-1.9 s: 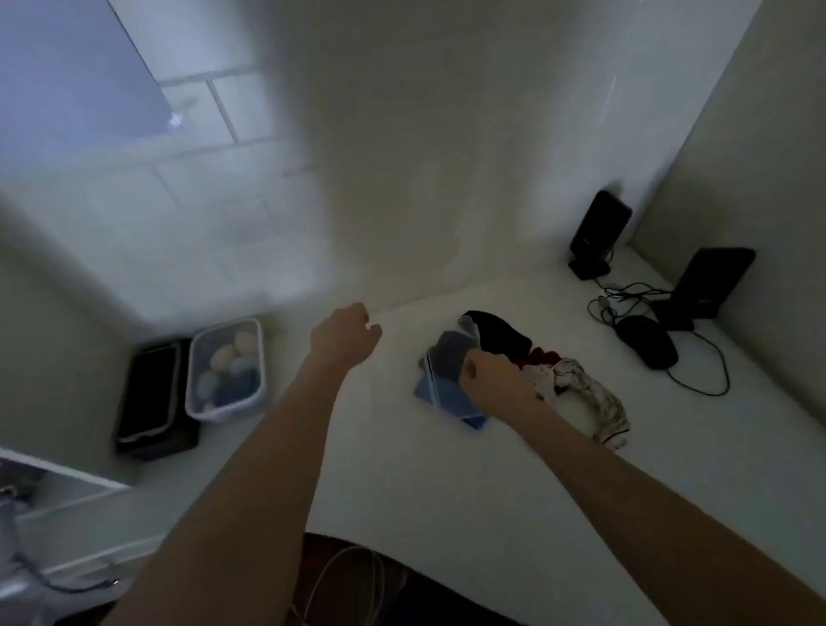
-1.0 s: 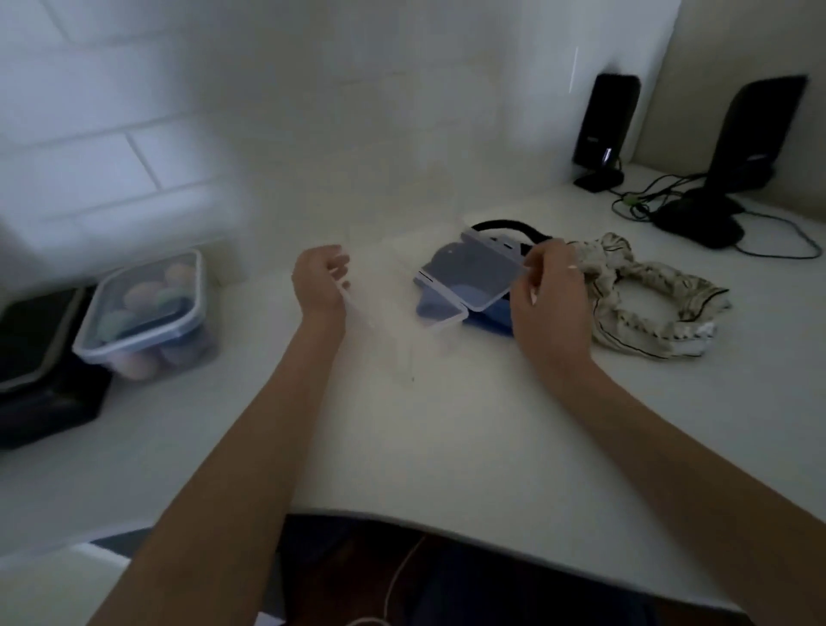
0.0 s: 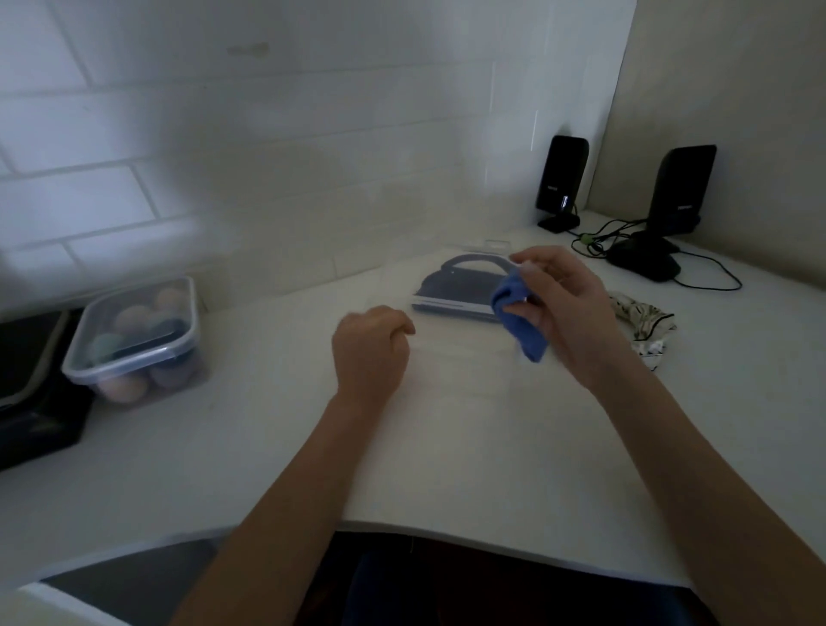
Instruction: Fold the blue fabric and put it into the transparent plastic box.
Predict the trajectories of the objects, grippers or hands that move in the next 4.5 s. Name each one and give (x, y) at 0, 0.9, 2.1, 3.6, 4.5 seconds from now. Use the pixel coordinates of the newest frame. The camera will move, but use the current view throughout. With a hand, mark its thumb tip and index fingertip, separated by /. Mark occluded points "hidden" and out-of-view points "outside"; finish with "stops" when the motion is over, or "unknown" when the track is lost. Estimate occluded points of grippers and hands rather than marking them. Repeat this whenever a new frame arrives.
transparent plastic box with hinged lid: (465, 338) (484, 332) stops
blue fabric band: (519, 314) (452, 277) (449, 279) (459, 278) (454, 308)
left hand: (389, 332)/(412, 332) (469, 294)/(453, 253) (447, 275)/(448, 266) (455, 303)/(454, 279) (438, 306)/(450, 282)
right hand: (519, 266)/(514, 259) (469, 236)/(458, 225) (462, 280)/(447, 259) (456, 270)/(459, 264) (446, 301)/(450, 281)

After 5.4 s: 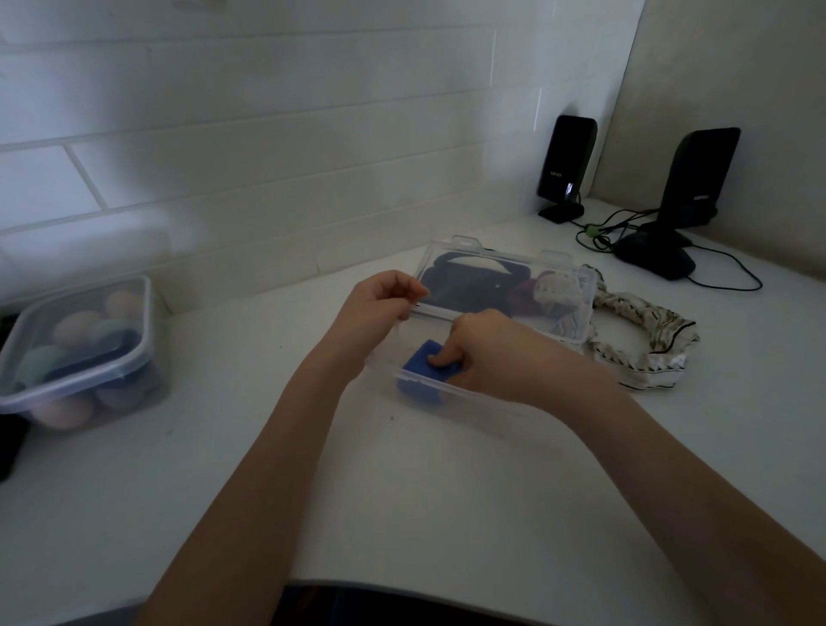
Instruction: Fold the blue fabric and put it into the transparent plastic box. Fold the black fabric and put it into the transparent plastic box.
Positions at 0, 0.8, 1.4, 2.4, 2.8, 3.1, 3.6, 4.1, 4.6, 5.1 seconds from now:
transparent plastic box with hinged lid: (488, 359) (482, 352) (437, 351) (442, 365) stops
blue fabric band: (427, 370) (401, 368) (373, 387) stops
black fabric band: (462, 294) (462, 294) (462, 294) (524, 276) (519, 276) (491, 294) (461, 304) (461, 313) (475, 296) (467, 307)
left hand: (403, 310)/(425, 296) (403, 311)/(421, 297) (349, 324)/(364, 305) (335, 317)/(353, 306) (398, 293)/(418, 287) (471, 302)/(485, 293) (453, 289)/(465, 276) (440, 292)/(456, 287) (461, 287)/(471, 271) (462, 333)/(463, 279)
right hand: (442, 368)/(422, 358) (411, 366)/(403, 355) (610, 222)/(604, 209) (522, 256)/(532, 240) (550, 213)/(542, 219) (512, 243)/(507, 242) (477, 291)/(460, 262) (485, 301)/(451, 289) (496, 305)/(474, 305) (476, 290)/(464, 265)

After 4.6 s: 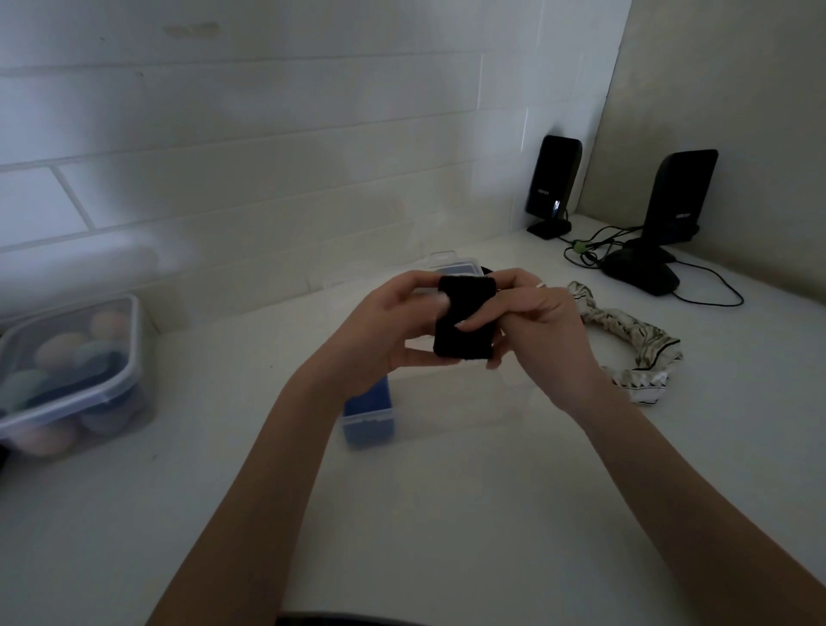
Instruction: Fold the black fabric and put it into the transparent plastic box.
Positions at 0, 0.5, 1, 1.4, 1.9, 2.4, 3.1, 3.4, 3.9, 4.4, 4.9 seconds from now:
black fabric band: (465, 318) (457, 328) (461, 320) (451, 319) (452, 318) (423, 372) (414, 401) (410, 401) (412, 405) stops
left hand: (451, 308)/(461, 292) (452, 353)/(453, 299) (457, 349)/(455, 315) (450, 350)/(441, 324) (444, 340)/(439, 316) (366, 263)/(384, 308) (378, 271)/(387, 313) (380, 275)/(388, 313) stops
right hand: (486, 325)/(464, 327) (465, 310)/(454, 285) (472, 324)/(472, 308) (468, 322)/(454, 293) (459, 336)/(463, 296) (425, 376)/(418, 362) (430, 405)/(405, 375) (411, 406)/(398, 368) (402, 406)/(391, 376) (526, 234)/(526, 245) (486, 308)/(498, 297)

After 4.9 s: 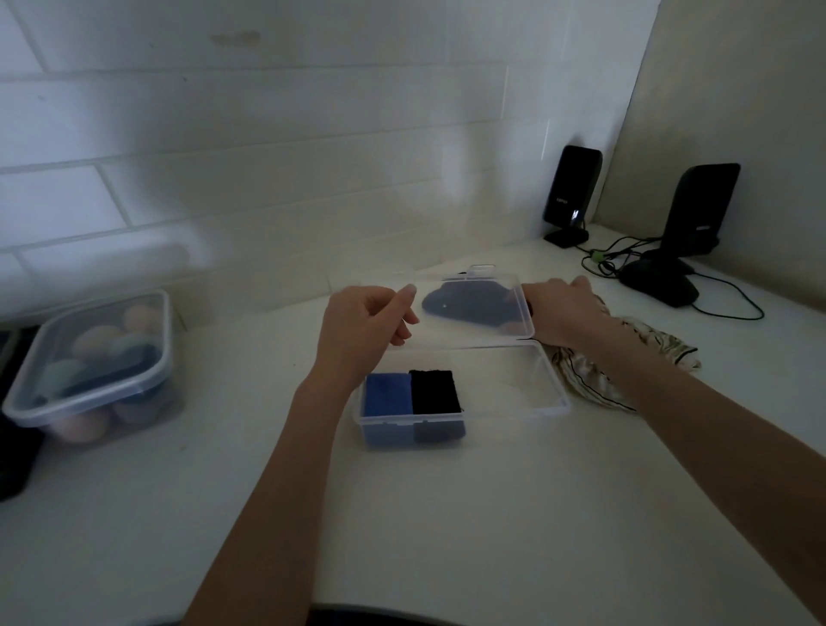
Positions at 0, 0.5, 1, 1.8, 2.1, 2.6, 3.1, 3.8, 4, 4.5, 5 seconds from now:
black fabric band: (474, 303) (531, 272) (529, 283) (458, 322) (455, 319) (460, 307) (460, 321) (457, 328) (457, 327) (468, 331) (476, 325)
left hand: (407, 282)/(416, 316) (410, 284)/(417, 319) (431, 283)/(432, 276) (469, 325)/(470, 299) (467, 318)/(462, 302) (451, 288)/(460, 295) (455, 304)/(474, 286) (446, 301)/(474, 298) (450, 297)/(478, 298) (469, 346)/(473, 299) (471, 347)/(472, 324)
right hand: (506, 314)/(517, 303) (535, 242)/(546, 257) (531, 220)/(557, 272) (457, 314)/(458, 306) (467, 293)/(477, 285) (457, 311)/(449, 295) (465, 315)/(446, 282) (483, 331)/(444, 315) (476, 325)/(441, 308) (479, 302)/(466, 282) (484, 283)/(478, 305)

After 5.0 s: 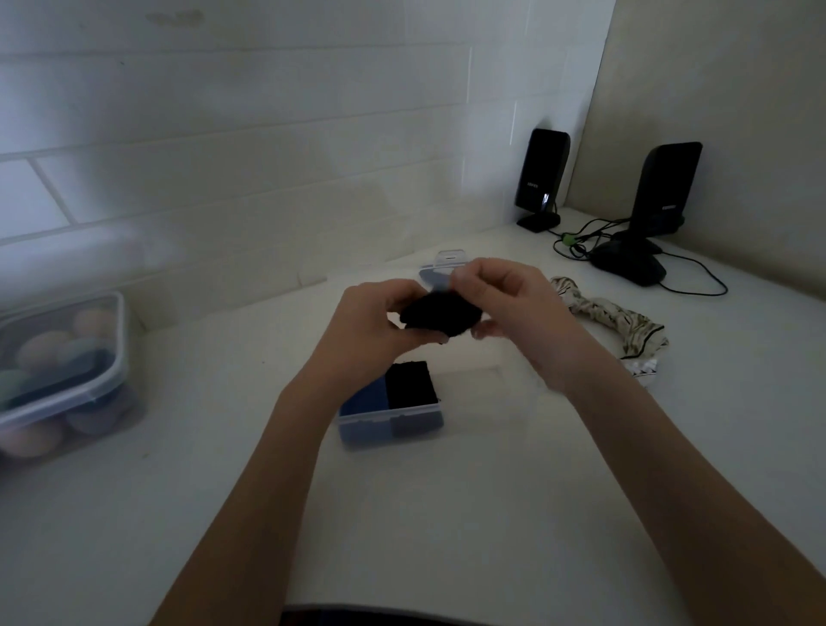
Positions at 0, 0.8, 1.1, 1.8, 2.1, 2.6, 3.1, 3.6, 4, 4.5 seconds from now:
black fabric band: (440, 312) (458, 368) (460, 391) stops
black fabric band: (467, 284) (467, 284) (467, 284) (467, 284) (467, 284) (467, 284) (467, 284) (470, 284) (518, 213) (512, 265)
left hand: (441, 335)/(440, 312) (446, 346)/(455, 334) (434, 371)/(444, 362) (436, 379)/(449, 365) (436, 378)/(451, 367) (434, 378)/(449, 369) (422, 340)/(436, 338) (431, 338)/(438, 335) (436, 321)/(443, 294) (537, 308)/(529, 254)
right hand: (448, 269)/(443, 292) (449, 376)/(453, 337) (446, 390)/(456, 364) (479, 386)/(462, 363) (462, 392)/(448, 362) (452, 422)/(445, 373) (521, 226)/(523, 232) (484, 291)/(502, 290) (529, 196)/(540, 181) (527, 224)/(521, 227)

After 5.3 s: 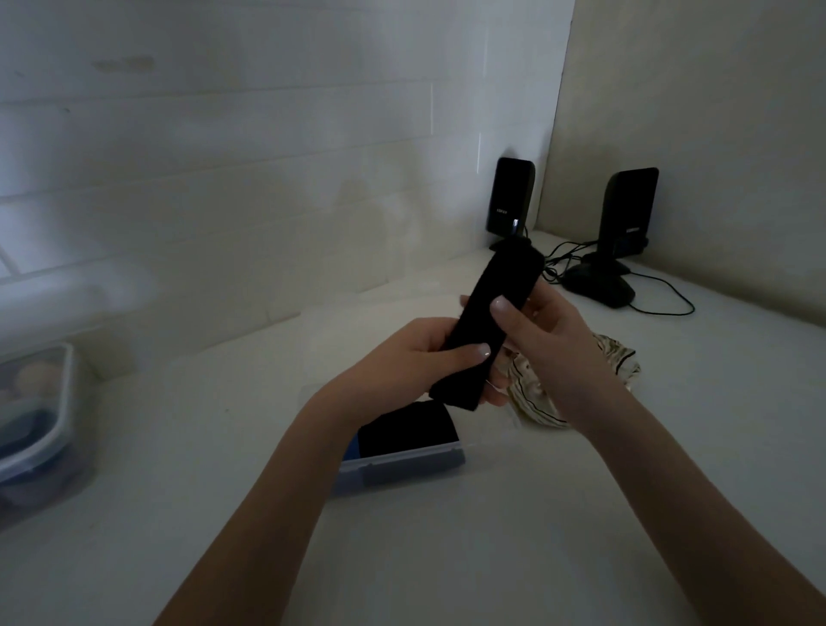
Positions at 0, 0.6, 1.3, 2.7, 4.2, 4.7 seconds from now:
black fabric band: (488, 323) (472, 354) (464, 343) (479, 342) (476, 428) (468, 430)
left hand: (486, 352)/(500, 362) (466, 315)/(503, 344) (474, 370)/(486, 320) (475, 365)/(476, 350) (430, 381)/(460, 400) (430, 388)/(450, 399)
right hand: (492, 305)/(479, 289) (479, 339)/(458, 324) (496, 346)/(464, 342) (482, 326)/(476, 317) (451, 440)/(449, 404) (452, 448)/(458, 410)

